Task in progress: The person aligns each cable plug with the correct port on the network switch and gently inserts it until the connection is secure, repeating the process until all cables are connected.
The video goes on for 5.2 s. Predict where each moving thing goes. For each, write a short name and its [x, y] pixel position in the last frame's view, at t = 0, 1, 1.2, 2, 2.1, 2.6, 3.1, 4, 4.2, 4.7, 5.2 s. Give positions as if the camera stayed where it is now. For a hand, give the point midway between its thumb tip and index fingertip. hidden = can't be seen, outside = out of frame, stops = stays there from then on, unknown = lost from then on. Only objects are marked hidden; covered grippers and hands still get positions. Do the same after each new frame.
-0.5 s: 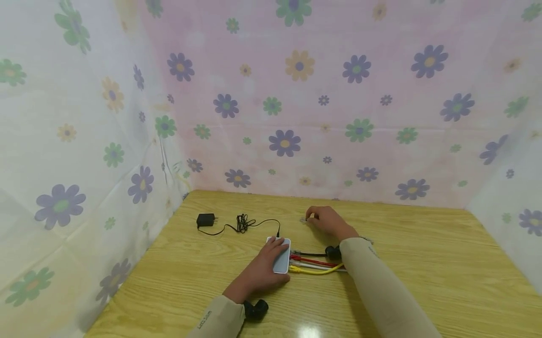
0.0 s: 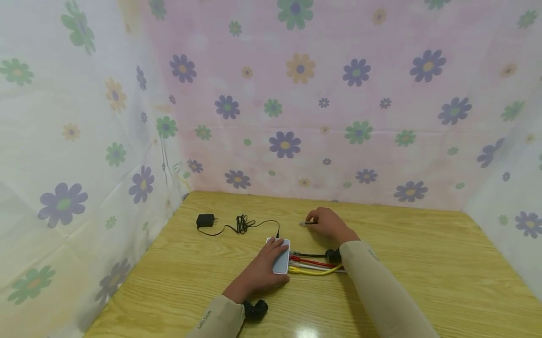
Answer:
short black Ethernet cable: [314, 223] [340, 225] [338, 225] [337, 238] [338, 238] [339, 242] [338, 246] stops
right hand: [301, 224] [301, 228] [299, 228] [296, 237] [296, 238] [296, 242] [295, 247] stops

